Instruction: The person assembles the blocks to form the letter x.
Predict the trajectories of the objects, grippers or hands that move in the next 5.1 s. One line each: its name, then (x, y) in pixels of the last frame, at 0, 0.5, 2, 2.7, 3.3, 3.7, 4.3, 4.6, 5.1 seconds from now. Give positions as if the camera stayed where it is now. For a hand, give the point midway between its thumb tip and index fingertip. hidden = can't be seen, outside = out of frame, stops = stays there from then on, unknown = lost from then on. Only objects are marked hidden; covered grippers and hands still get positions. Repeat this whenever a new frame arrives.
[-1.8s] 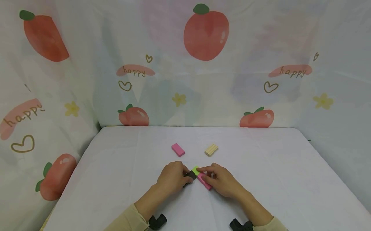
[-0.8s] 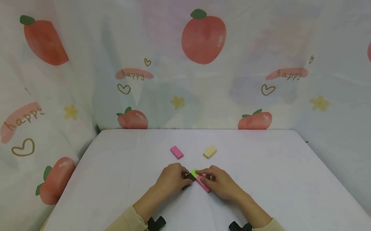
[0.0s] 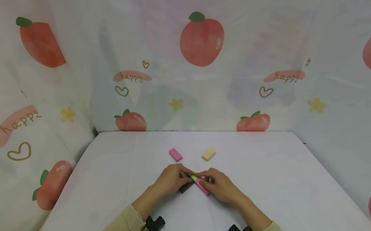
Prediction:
right hand: (204, 178) (204, 179) (208, 172) (213, 162) (216, 155) (217, 152) (214, 151) stops

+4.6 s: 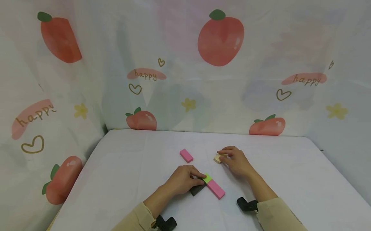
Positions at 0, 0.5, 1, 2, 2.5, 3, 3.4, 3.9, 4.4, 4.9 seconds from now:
cream rectangular block: (220, 157) (221, 159) (221, 160) (222, 163) stops
right hand: (225, 154) (226, 156) (227, 158) (227, 161) stops

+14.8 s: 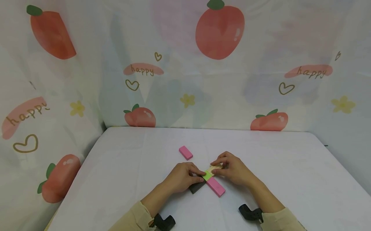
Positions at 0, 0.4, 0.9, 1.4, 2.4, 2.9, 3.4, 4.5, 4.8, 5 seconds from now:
right hand: (219, 168) (219, 168) (219, 168) (218, 168) (219, 172) (217, 178) stops

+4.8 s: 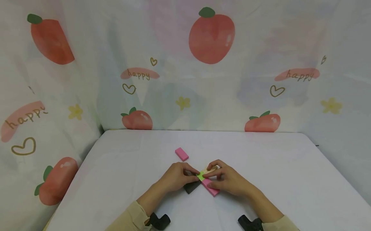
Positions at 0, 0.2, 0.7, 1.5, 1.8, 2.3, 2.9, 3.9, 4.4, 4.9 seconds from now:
left hand: (205, 176) (205, 175) (201, 167) (195, 155) (193, 153) (192, 154) stops

